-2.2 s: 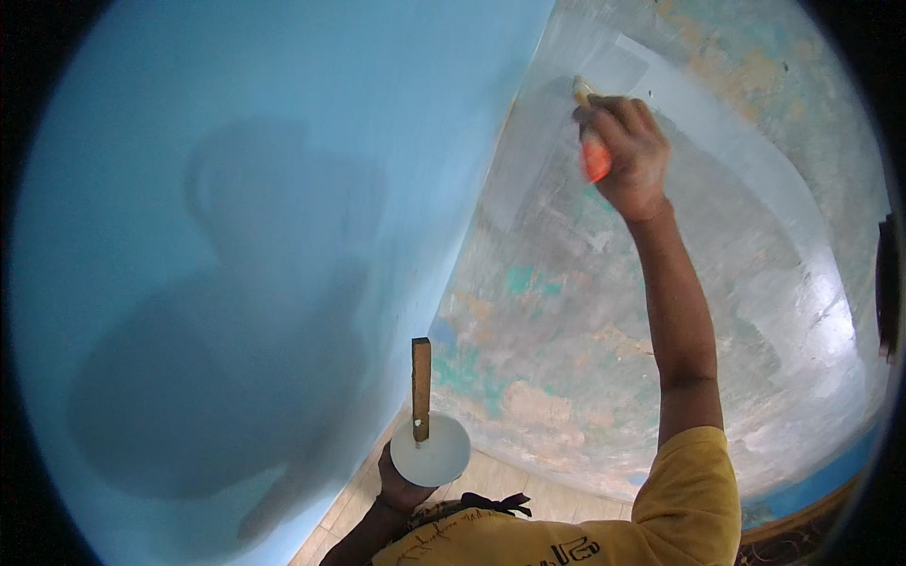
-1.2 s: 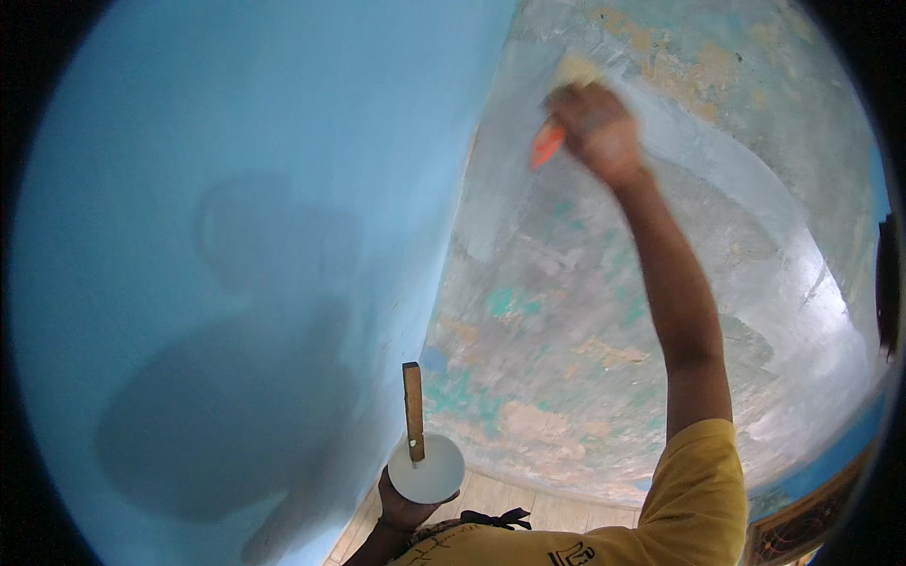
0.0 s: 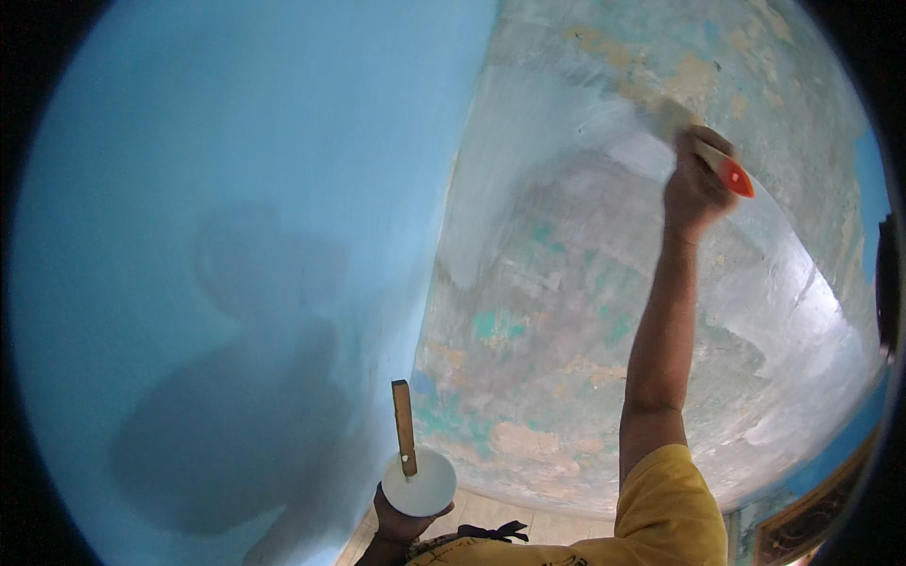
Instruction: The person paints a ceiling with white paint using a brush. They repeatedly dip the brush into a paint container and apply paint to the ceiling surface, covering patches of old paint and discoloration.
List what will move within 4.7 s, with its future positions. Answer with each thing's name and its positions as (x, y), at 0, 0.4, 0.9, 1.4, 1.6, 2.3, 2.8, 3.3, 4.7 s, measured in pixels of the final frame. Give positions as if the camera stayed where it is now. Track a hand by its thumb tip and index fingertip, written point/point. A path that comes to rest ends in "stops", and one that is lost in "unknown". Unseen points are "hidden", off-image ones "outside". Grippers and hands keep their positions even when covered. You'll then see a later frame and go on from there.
paintbrush with orange-tipped handle: (704, 147) (755, 159) (691, 184) (502, 168) (599, 127) (583, 110) (536, 115) (811, 303) (540, 311)
white paint container with wooden stir stick: (419, 483) (412, 482) (401, 478) (394, 478) (399, 477) (399, 480) (393, 479) (385, 480) (402, 491)
left hand: (393, 475)/(420, 456) (433, 495)/(415, 461) (375, 468)/(412, 459) (369, 471)/(409, 463) (374, 468)/(416, 461) (369, 473)/(408, 461) (363, 470)/(410, 463) (375, 475)/(410, 470) (378, 480)/(425, 478)
right hand: (680, 133)/(691, 126) (747, 144)/(752, 143) (674, 183)/(682, 180) (495, 175)/(497, 159) (581, 139)/(587, 132) (566, 104)/(569, 101) (530, 124)/(537, 114) (810, 293)/(816, 294) (536, 319)/(539, 310)

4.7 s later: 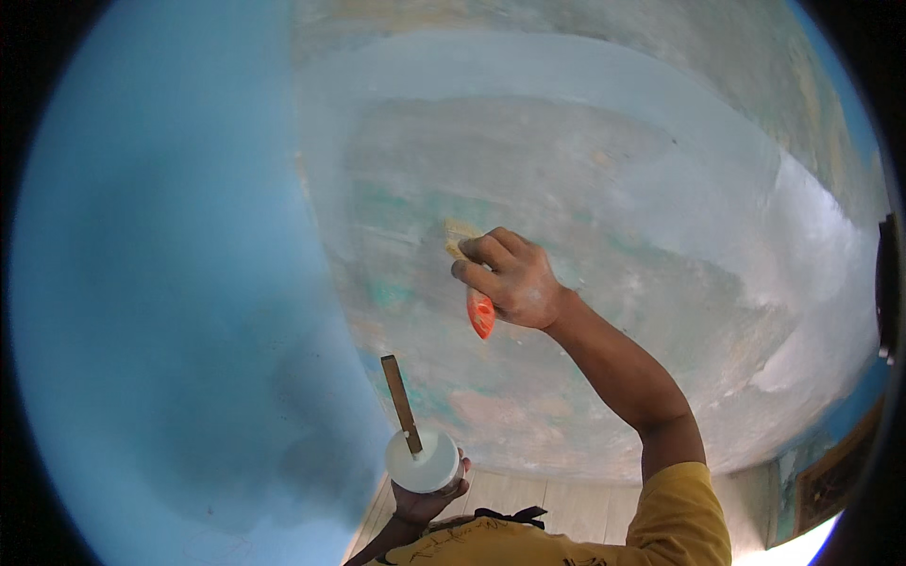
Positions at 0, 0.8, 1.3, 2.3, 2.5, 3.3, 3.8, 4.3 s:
paintbrush with orange-tipped handle: (471, 275) (452, 88) (446, 335) (496, 260) (502, 241) (615, 192) (624, 167) (528, 279)
white paint container with wooden stir stick: (423, 460) (433, 458) (447, 467) (440, 467) (438, 467) (430, 466) stops
left hand: (401, 453)/(442, 445) (408, 451)/(440, 438) (420, 459)/(445, 444) (402, 457)/(441, 444) (414, 460)/(446, 448) (404, 456)/(443, 448) stops
right hand: (473, 282)/(466, 274) (441, 96)/(434, 93) (450, 353)/(441, 345) (496, 275)/(490, 271) (480, 245)/(482, 240) (601, 189)/(601, 192) (616, 165)/(617, 159) (527, 288)/(522, 280)

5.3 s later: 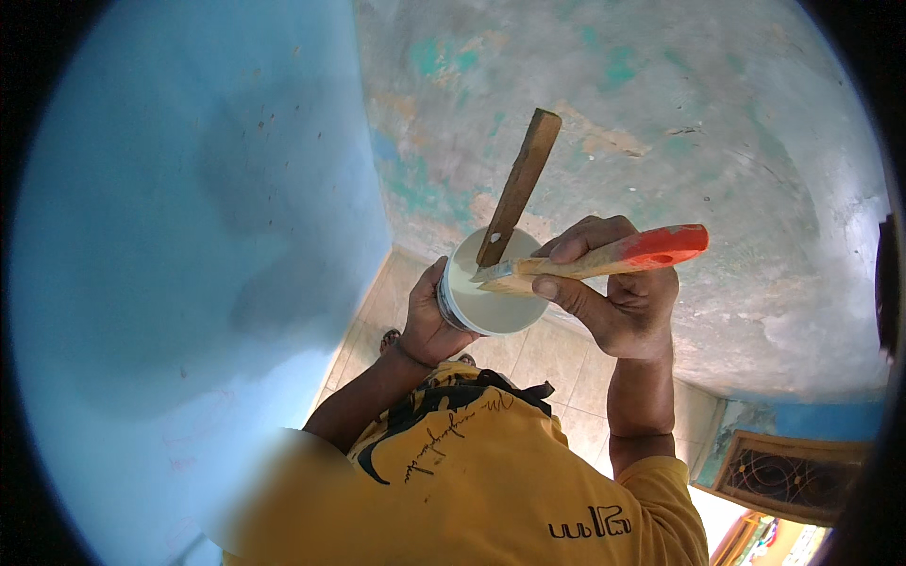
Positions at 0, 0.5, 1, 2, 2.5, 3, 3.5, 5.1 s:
paintbrush with orange-tipped handle: (583, 263) (555, 255) (577, 237) (593, 194) (791, 163) (798, 186) (712, 91) hidden
white paint container with wooden stir stick: (493, 282) (494, 270) (492, 268) (469, 263) (440, 266) (433, 266) (441, 261) (442, 264)
left hand: (441, 258)/(489, 250) (435, 243)/(486, 239) (431, 241)/(480, 237) (420, 241)/(473, 233) (415, 248)/(469, 248) (407, 247)/(462, 252) (425, 249)/(477, 249) (414, 247)/(472, 249)
right hand: (539, 288)/(562, 271) (522, 277)/(532, 258) (538, 258)/(562, 241) (621, 197)/(606, 185) (784, 142)/(795, 148) (785, 168)/(798, 175) (697, 79)/(703, 72) unknown

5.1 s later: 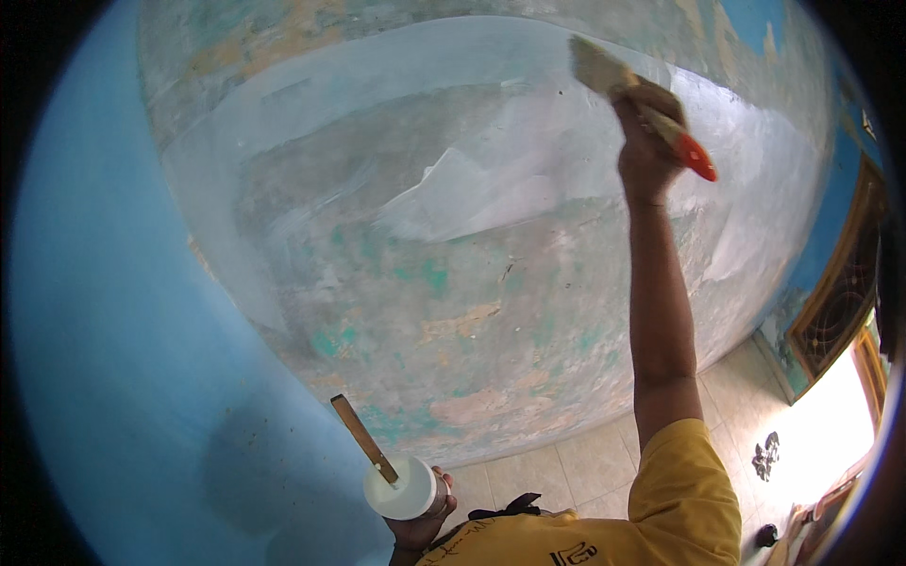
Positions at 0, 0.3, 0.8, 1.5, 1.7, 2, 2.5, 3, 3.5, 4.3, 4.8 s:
paintbrush with orange-tipped handle: (640, 105) (639, 152) (572, 152) (504, 130) (625, 111) (438, 274) (612, 143) (676, 214) (535, 279) (412, 242) (598, 175)
left hand: (379, 488)/(418, 468) (382, 485)/(424, 468) (384, 478)/(426, 463) (384, 482)/(425, 464) (384, 484)/(424, 466) (388, 478)/(425, 462) (415, 486)/(431, 464) (384, 491)/(419, 471) stops
right hand: (607, 104)/(617, 98) (616, 148)/(625, 144) (546, 158)/(553, 153) (484, 142)/(490, 131) (594, 108)/(599, 99) (441, 288)/(424, 281) (592, 141)/(595, 136) (669, 210)/(671, 207) (519, 274)/(526, 272) (401, 260)/(400, 238) (576, 178)/(584, 172)

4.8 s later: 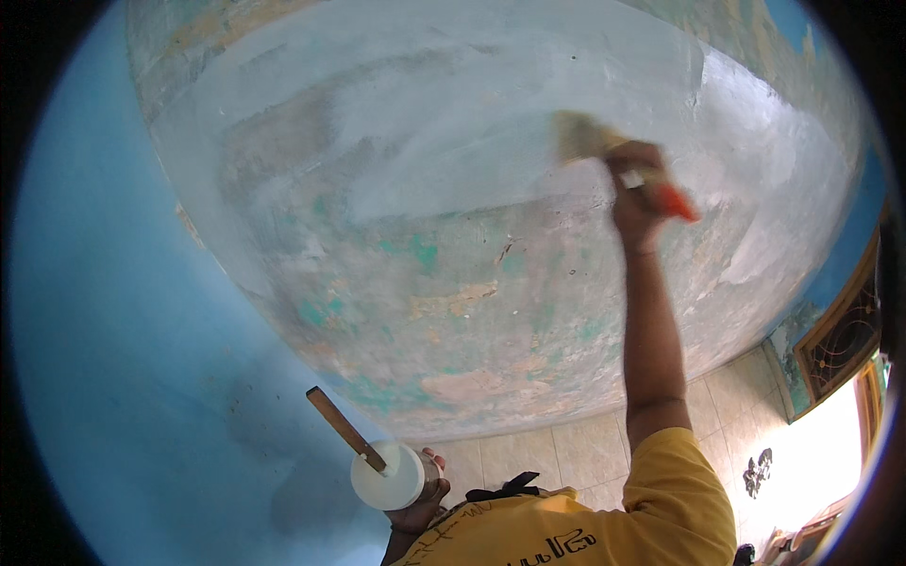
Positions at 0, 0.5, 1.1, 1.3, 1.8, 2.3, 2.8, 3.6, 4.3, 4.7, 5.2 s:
paintbrush with orange-tipped handle: (623, 164) (407, 291) (419, 114) (500, 70) (461, 163) (477, 142) (772, 124) (577, 28) (757, 121) (406, 294) (464, 193)
white paint container with wooden stir stick: (392, 475) (397, 469) (394, 468) (400, 465) (399, 466) (405, 468) (399, 466) (393, 472) (431, 482) (417, 476) (405, 474)
left hand: (380, 474)/(412, 453) (376, 470)/(413, 448) (368, 466)/(409, 446) (372, 462)/(416, 444) (374, 462)/(414, 447) (379, 466)/(419, 448) (371, 466)/(413, 450) (377, 465)/(412, 444) (414, 493)/(445, 456) (396, 480)/(433, 452) (376, 470)/(417, 451)
right hand: (598, 165)/(607, 160) (407, 309)/(396, 298) (414, 127)/(406, 116) (471, 84)/(474, 74) (456, 173)/(439, 158) (468, 143)/(459, 135) (764, 109)/(771, 107) (549, 29)/(556, 18) (753, 112)/(757, 106) (404, 310)/(392, 298) (456, 213)/(450, 194)

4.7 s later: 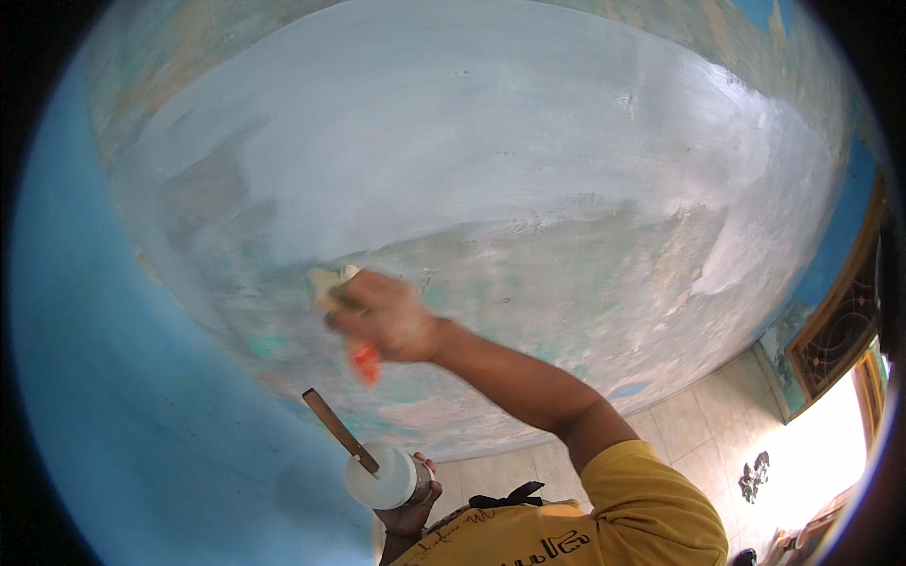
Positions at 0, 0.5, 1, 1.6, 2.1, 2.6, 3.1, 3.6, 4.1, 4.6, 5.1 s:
paintbrush with orange-tipped handle: (350, 320) (390, 241) (401, 163) (409, 82) (327, 136) (309, 238) (316, 261) (295, 228) (408, 339) (454, 375) (424, 407)
white paint container with wooden stir stick: (385, 477) (378, 477) (391, 478) (388, 476) (396, 471) (397, 470) (400, 469) (406, 476) (410, 482) (396, 471) (403, 467)
right hand: (350, 332)/(337, 323) (388, 256)/(377, 244) (394, 163)/(383, 154) (385, 81)/(374, 74) (325, 140)/(313, 134) (315, 247)/(298, 246) (324, 277)/(308, 275) (304, 244)/(287, 240) (400, 346)/(402, 338) (472, 370)/(465, 357) (437, 402)/(442, 389)

